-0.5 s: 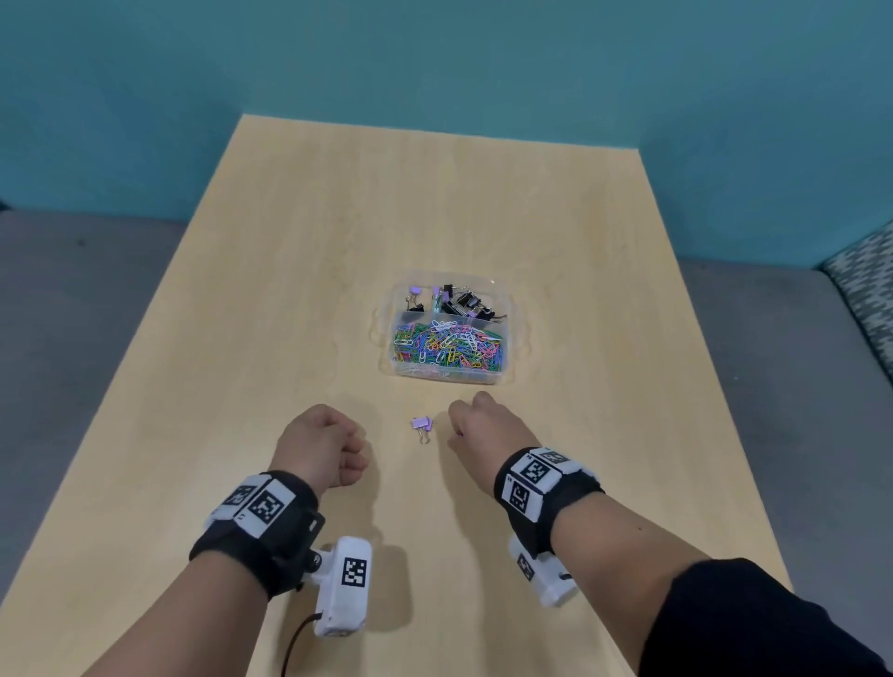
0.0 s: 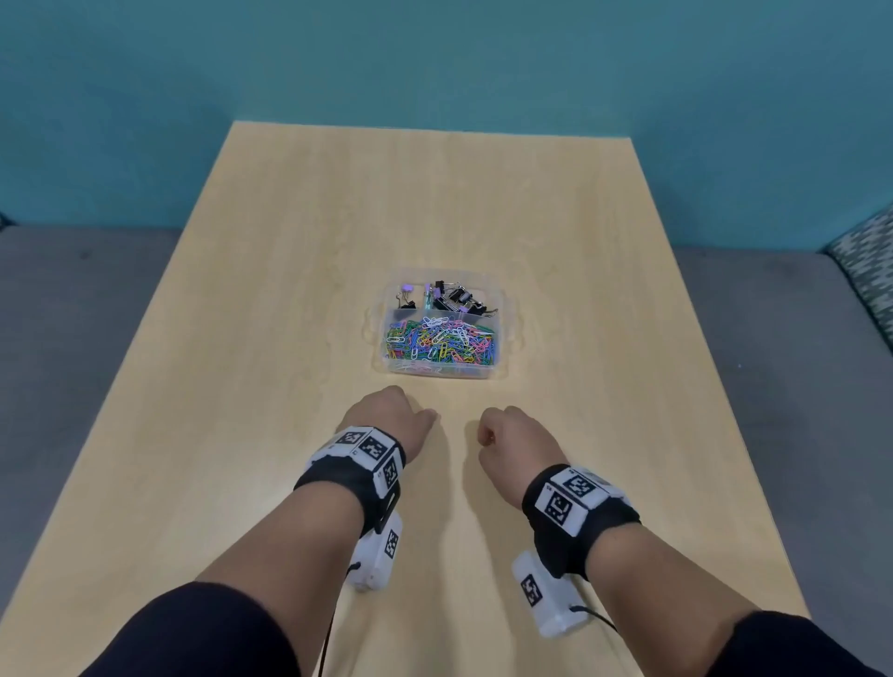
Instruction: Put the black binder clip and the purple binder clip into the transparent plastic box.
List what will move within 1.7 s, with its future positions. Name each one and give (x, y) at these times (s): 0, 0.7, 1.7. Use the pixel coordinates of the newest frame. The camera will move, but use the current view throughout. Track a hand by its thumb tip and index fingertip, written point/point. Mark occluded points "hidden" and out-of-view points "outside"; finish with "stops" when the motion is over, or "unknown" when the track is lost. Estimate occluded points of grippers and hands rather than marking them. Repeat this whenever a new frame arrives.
purple binder clip: (379, 426) (317, 434) hidden
purple binder clip: hidden (416, 423) (502, 284)
left hand: (428, 408)/(398, 410) (313, 437)/(320, 430) (432, 265)/(440, 263)
right hand: (500, 448)/(486, 446) (408, 425)/(428, 419) (486, 252)/(479, 264)

